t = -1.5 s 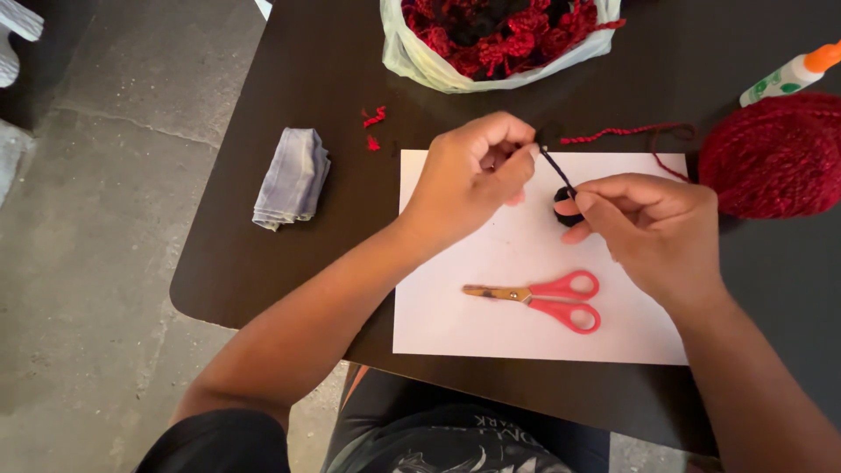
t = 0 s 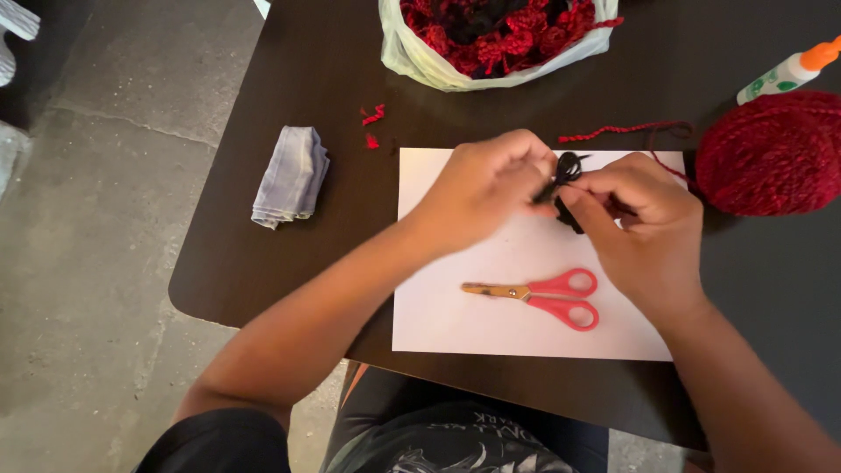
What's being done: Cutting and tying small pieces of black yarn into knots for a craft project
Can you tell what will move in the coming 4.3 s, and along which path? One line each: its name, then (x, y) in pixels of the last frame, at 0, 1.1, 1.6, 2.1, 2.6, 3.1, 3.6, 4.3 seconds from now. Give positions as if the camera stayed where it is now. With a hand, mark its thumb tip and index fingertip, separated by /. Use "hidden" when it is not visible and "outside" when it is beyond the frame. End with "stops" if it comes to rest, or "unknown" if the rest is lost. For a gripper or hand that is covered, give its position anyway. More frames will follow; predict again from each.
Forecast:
looped black yarn bundle: (562, 175) (552, 196) (529, 189) (518, 205) (511, 210) (513, 217) (514, 223) (546, 220)
left hand: (546, 165)/(547, 181) (556, 206)/(532, 215) (524, 197)/(517, 211) (506, 210)/(514, 210) (501, 212)/(498, 207) (513, 198)/(505, 213) (507, 205)/(513, 209) (543, 214)/(545, 207)
right hand: (570, 187)/(571, 198) (576, 204)/(565, 217) (551, 200)/(552, 190) (541, 220)/(526, 219) (518, 246)/(519, 233) (515, 244)/(509, 237) (528, 219)/(523, 215) (554, 188)/(551, 198)

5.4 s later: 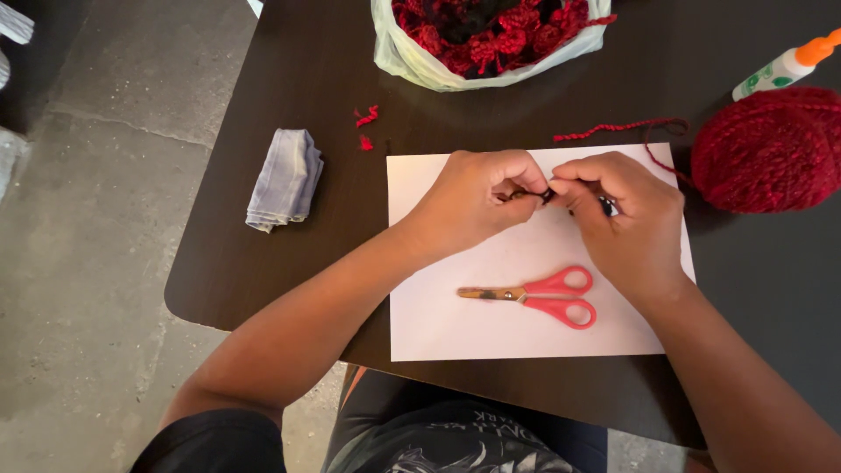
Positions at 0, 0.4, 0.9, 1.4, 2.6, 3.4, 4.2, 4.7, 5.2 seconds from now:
looped black yarn bundle: (547, 196) (560, 195) (550, 181) (549, 187) (547, 181) (560, 180) (566, 189) (558, 184) (563, 193)
left hand: (534, 202)/(540, 194) (548, 189)/(553, 192) (538, 178)/(532, 181) (550, 181)/(556, 179) (549, 192)/(555, 183) (553, 185)/(550, 187) (542, 176)/(544, 184) (516, 170)/(523, 185) (544, 195)/(543, 206)
right hand: (558, 175)/(561, 178) (570, 169)/(567, 169) (575, 175)/(575, 193) (564, 186)/(555, 176) (635, 171)/(629, 160) (574, 194)/(578, 199) (576, 188)/(583, 194) (569, 188)/(576, 196) (576, 197)/(575, 208)

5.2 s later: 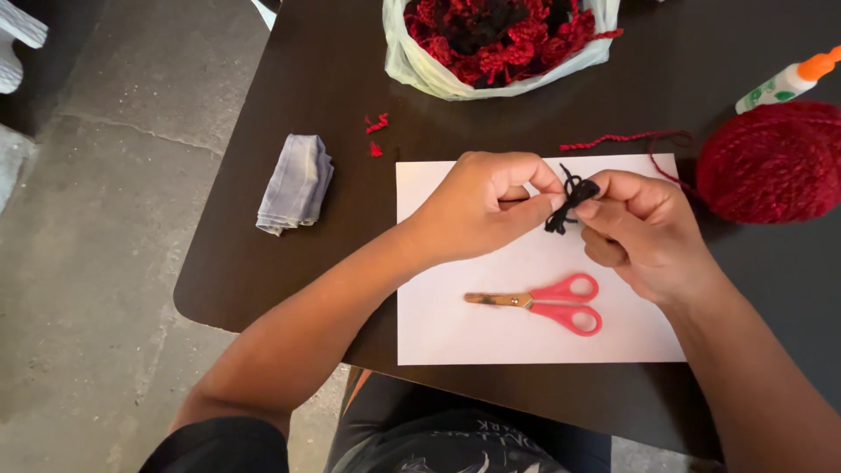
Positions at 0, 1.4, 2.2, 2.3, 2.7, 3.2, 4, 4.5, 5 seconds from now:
looped black yarn bundle: (572, 201) (579, 220) (591, 220) (590, 217) (588, 186) (593, 193) (610, 180) (568, 191) hidden
left hand: (554, 202)/(552, 213) (566, 217)/(557, 237) (582, 213)/(588, 219) (578, 216)/(585, 222) (561, 198)/(571, 201) (571, 202)/(595, 205) (518, 179)/(530, 144) (539, 198)/(553, 192) outside/(442, 9)
right hand: (583, 205)/(583, 215) (590, 234)/(597, 220) (564, 218)/(563, 202) (563, 218)/(564, 212) (577, 200)/(571, 194) (620, 194)/(598, 188) (605, 181)/(622, 196) (593, 194)/(590, 177) (725, 159)/(677, 162)

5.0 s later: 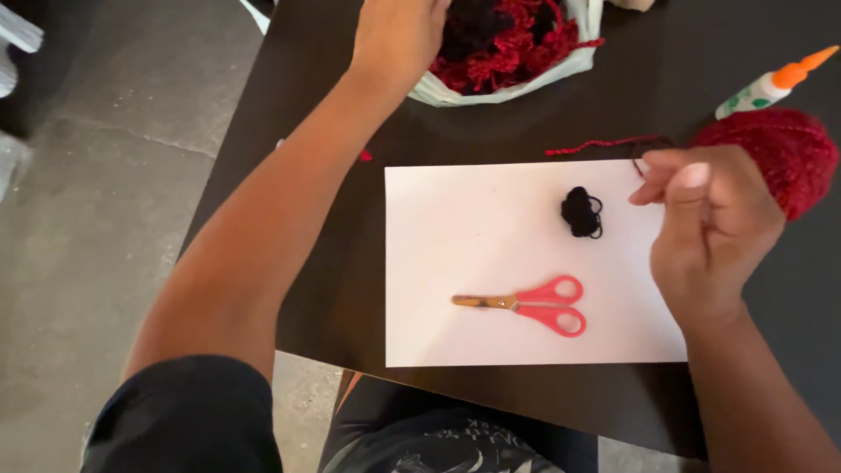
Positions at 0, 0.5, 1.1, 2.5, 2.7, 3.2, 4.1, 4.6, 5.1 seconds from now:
small black yarn ball: (580, 212) (577, 210) (584, 197) hidden hidden hidden hidden (607, 213) (607, 213)
looped black yarn bundle: hidden hidden hidden hidden hidden hidden hidden (528, 168) (561, 227)
left hand: (431, 6)/(430, 18) (483, 80)/(498, 69) (558, 258)/(559, 220) (543, 197)/(546, 206) (537, 190)/(540, 208) (549, 237)/(571, 177) (550, 263)/(578, 239) (524, 198)/(542, 160) (547, 252)/(584, 208)
right hand: (694, 164)/(652, 168) (563, 224)/(585, 190) (596, 196)/(586, 179) (549, 223)/(552, 214) (574, 201)/(576, 210) (577, 207)/(579, 218) (591, 176)/(582, 183) (538, 236)/(534, 236) (583, 193)/(566, 187)

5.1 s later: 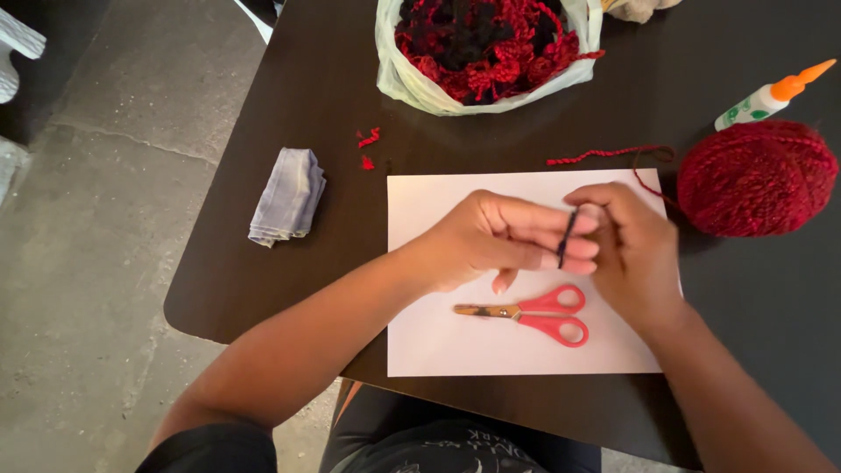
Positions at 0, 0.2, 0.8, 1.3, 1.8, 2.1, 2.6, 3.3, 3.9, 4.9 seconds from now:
looped black yarn bundle: (566, 238) (547, 200) (550, 223) (544, 222) (549, 217) (525, 168) (549, 243) (527, 168) (559, 229) (548, 203)
left hand: (553, 263)/(590, 219) (539, 223)/(567, 171) (517, 231)/(568, 222) (527, 249)/(575, 202) (532, 243)/(576, 193) (522, 195)/(548, 142) (515, 250)/(569, 240) (509, 198)/(540, 146) (539, 253)/(585, 208) (536, 222)/(571, 180)
right hand: (588, 204)/(571, 197) (557, 231)/(551, 232) (570, 224)/(567, 220) (592, 206)/(576, 178) (559, 250)/(569, 157) (544, 229)/(536, 230) (570, 217)/(577, 212) (540, 234)/(540, 237) (589, 229)/(571, 214) (567, 225)/(568, 216)

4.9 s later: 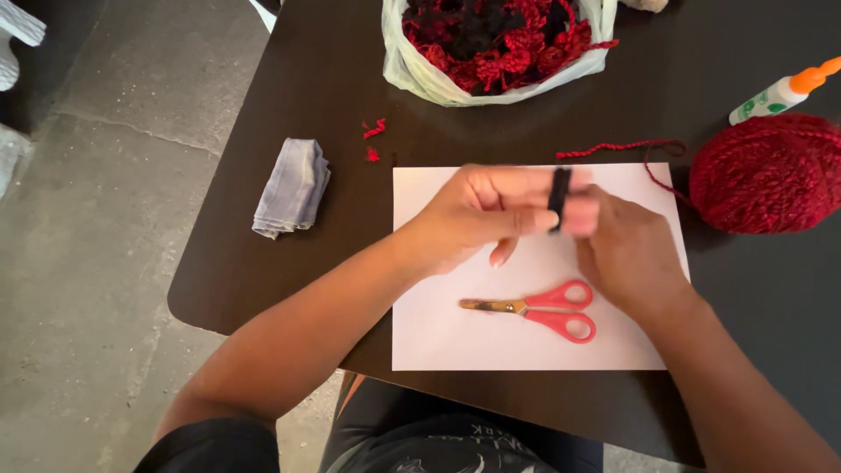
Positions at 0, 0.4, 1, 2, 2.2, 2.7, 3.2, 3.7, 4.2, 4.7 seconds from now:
red-handled scissors: (534, 307) (534, 307) (534, 307) (529, 301) (527, 302) (563, 250) (600, 219) (529, 319) stops
small black yarn ball: (580, 234) (580, 234) (580, 234) (580, 234) (580, 234) (580, 234) (580, 234) (580, 234) (595, 229) (639, 205)
looped black yarn bundle: (559, 198) (542, 165) (567, 226) (497, 178) (497, 180) (513, 190) (525, 209) (514, 175) (507, 166) (521, 179)
left hand: (548, 218)/(584, 175) (531, 191)/(553, 143) (558, 240)/(588, 237) (499, 157)/(507, 178) (497, 158)/(505, 181) (514, 175)/(516, 203) (530, 196)/(537, 217) (513, 164)/(530, 179) (506, 158)/(523, 168) (516, 168)/(537, 182)
right hand: (577, 221)/(578, 211) (565, 223)/(567, 225) (604, 213)/(577, 190) (573, 321)/(583, 307) (568, 325)/(579, 316) (588, 289)/(550, 320) (600, 291)/(583, 295) (579, 323)/(595, 336) (592, 242)/(579, 219) (549, 242)/(559, 178)

